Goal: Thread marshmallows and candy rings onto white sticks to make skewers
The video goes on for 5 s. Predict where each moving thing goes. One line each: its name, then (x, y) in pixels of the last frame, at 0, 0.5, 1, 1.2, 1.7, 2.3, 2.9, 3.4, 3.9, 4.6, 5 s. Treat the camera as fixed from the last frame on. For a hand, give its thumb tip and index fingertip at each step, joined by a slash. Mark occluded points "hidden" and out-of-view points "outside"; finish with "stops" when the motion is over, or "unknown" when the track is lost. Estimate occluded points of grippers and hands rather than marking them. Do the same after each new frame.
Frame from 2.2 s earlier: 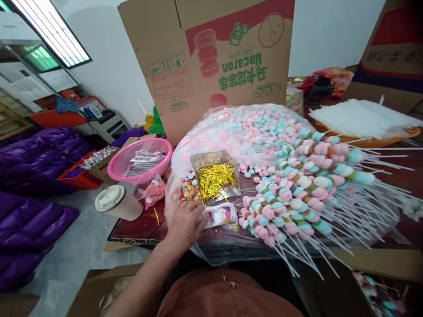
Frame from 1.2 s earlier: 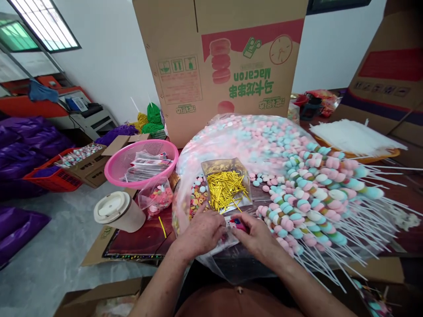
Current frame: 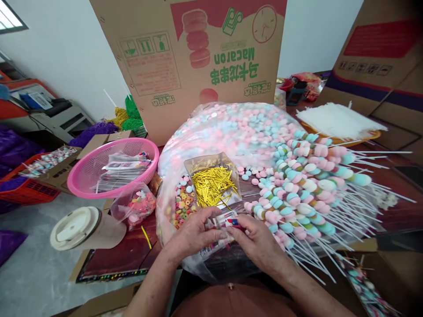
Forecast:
printed clear candy wrapper: (221, 222) (221, 213) (218, 209) (217, 212) (219, 212) (214, 205) (215, 208) (210, 200) (206, 194) (202, 200) (210, 199)
pastel marshmallow skewer: hidden (278, 206) (258, 206) (253, 216) (260, 217) (257, 209) (254, 216) (240, 215) (221, 208) (214, 210) (219, 209)
left hand: (226, 235)/(224, 220) (215, 219)/(218, 220) (211, 211)/(215, 210) (209, 209)/(211, 212) (210, 208)/(212, 212) (206, 207)/(208, 209) (206, 205)/(208, 212) (206, 189)/(202, 173) (213, 181)/(221, 184) (196, 185)/(207, 196) (203, 188)/(221, 193)
right hand: (229, 226)/(233, 238) (280, 219)/(269, 209) (313, 224)/(293, 215) (306, 234)/(284, 226) (319, 235)/(296, 222) (312, 235)/(294, 220) (310, 239)/(290, 226) (275, 240)/(262, 238) (246, 240)/(242, 254) (247, 237)/(234, 230) (233, 234)/(234, 256)

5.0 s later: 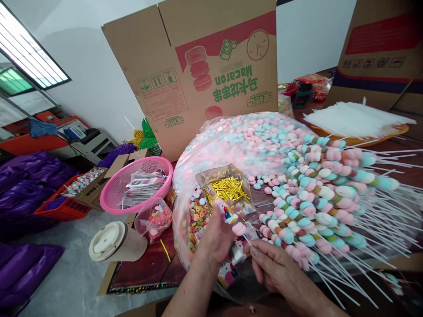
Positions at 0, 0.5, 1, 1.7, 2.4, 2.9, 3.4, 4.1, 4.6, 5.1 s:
printed clear candy wrapper: (223, 210) (214, 215) (207, 212) (203, 210) (207, 211) (207, 211) (207, 212) (214, 207) (212, 214) (212, 214)
pastel marshmallow skewer: (231, 219) (224, 222) (220, 222) (220, 224) (222, 223) (222, 222) (221, 223) (224, 218) (223, 221) (222, 222)
left hand: (215, 200)/(232, 204) (207, 196)/(216, 201) (195, 197)/(204, 194) (193, 196)/(202, 190) (202, 198)/(213, 194) unknown
right hand: (247, 245)/(250, 268) (244, 248)/(240, 262) (255, 250)/(243, 245) (251, 253)/(242, 257) (250, 248)/(245, 258) (257, 250)/(243, 240) (245, 245)/(248, 265) (241, 246)/(248, 267) (254, 250)/(247, 257) (245, 247)/(252, 271)

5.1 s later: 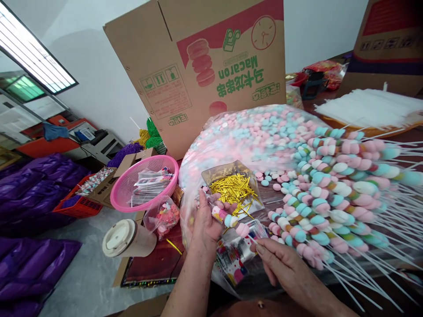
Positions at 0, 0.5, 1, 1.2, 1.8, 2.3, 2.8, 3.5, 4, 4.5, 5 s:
printed clear candy wrapper: (219, 212) (220, 213) (216, 213) (223, 213) (230, 207) (224, 214) (223, 219) (224, 214) (221, 212) (220, 214) (220, 218)
left hand: (203, 190)/(220, 197) (208, 195)/(222, 204) (215, 194)/(220, 192) (216, 195)/(224, 200) (225, 198)/(236, 201) (214, 195)/(224, 202) (216, 198)/(227, 211) (212, 197)/(228, 209) (214, 193)/(224, 192) (208, 194)/(221, 192) (205, 194)/(216, 202)
right hand: (255, 246)/(262, 270) (255, 253)/(253, 267) (251, 249)/(247, 264) (255, 244)/(254, 262) (253, 240)/(252, 254) (260, 244)/(257, 252) (282, 246)/(263, 233) (249, 249)/(256, 270) (250, 246)/(254, 265) (251, 242)/(249, 259) (261, 253)/(253, 256)

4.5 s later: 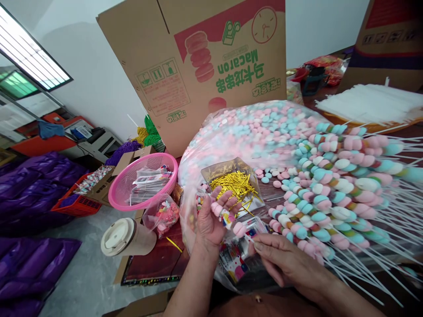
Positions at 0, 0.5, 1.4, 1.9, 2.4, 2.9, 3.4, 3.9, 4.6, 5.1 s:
printed clear candy wrapper: (220, 211) (220, 215) (226, 214) (229, 209) (230, 213) (236, 228) (240, 230) (227, 221) (228, 207) (222, 241)
pastel marshmallow skewer: (228, 219) (227, 222) (231, 220) (234, 215) (233, 218) (238, 233) (242, 237) (229, 226) (230, 211) (224, 241)
left hand: (208, 192)/(221, 189) (205, 192)/(216, 200) (226, 197)/(220, 194) (222, 194)/(222, 196) (219, 196)/(233, 201) (231, 204)/(239, 213) (235, 203)/(243, 215) (213, 197)/(221, 207) (242, 201)/(249, 210) (232, 253)/(233, 236)
right hand: (253, 240)/(250, 256) (262, 250)/(254, 254) (268, 249)/(253, 238) (276, 243)/(260, 231) (271, 247)/(255, 234) (257, 233)/(249, 235) (248, 232)/(248, 236) (266, 276)/(269, 287) (254, 242)/(254, 258) (263, 242)/(274, 261)

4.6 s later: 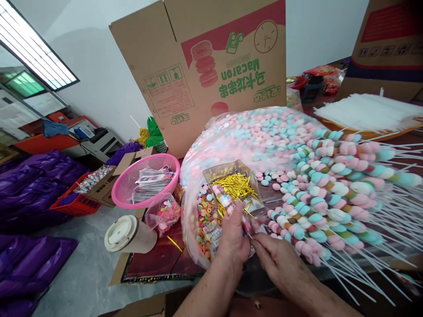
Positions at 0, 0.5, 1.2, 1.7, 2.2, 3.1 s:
printed clear candy wrapper: (229, 206) (223, 237) (213, 236) (238, 260) (211, 232) (249, 223)
pastel marshmallow skewer: (231, 210) (225, 237) (213, 236) (238, 262) (211, 232) (249, 223)
gold twist tie: hidden hidden hidden hidden (240, 206) (252, 227)
left hand: (242, 200)/(249, 209) (232, 248)/(234, 232) (226, 242)/(227, 252) (235, 270)/(240, 269) (217, 229)/(217, 228) (254, 222)/(257, 233)
right hand: (253, 239)/(253, 255) (262, 238)/(272, 257) (228, 242)/(221, 238) (245, 265)/(247, 286) (240, 206)/(241, 211) (258, 230)/(247, 201)

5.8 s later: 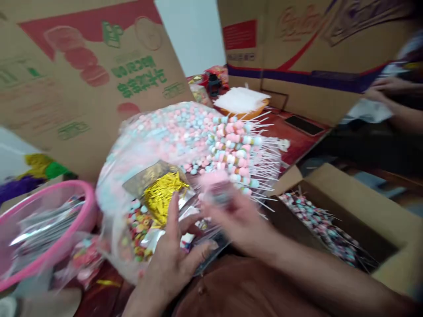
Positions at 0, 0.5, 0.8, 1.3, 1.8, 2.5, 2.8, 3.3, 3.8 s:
printed clear candy wrapper: (178, 231) (178, 231) (167, 239) (155, 237) (176, 218) (158, 225) (152, 225) (153, 225) (144, 231)
pastel marshmallow skewer: hidden hidden hidden hidden hidden (207, 169) (173, 182) (182, 183) (192, 207)
left hand: (189, 233)/(168, 198) (173, 255)/(174, 240) (170, 249)/(169, 241) (167, 243)/(165, 236) (181, 228)/(179, 233) (155, 230)/(160, 240) (156, 230)/(162, 240) (151, 235)/(158, 249) (137, 244)/(150, 245)

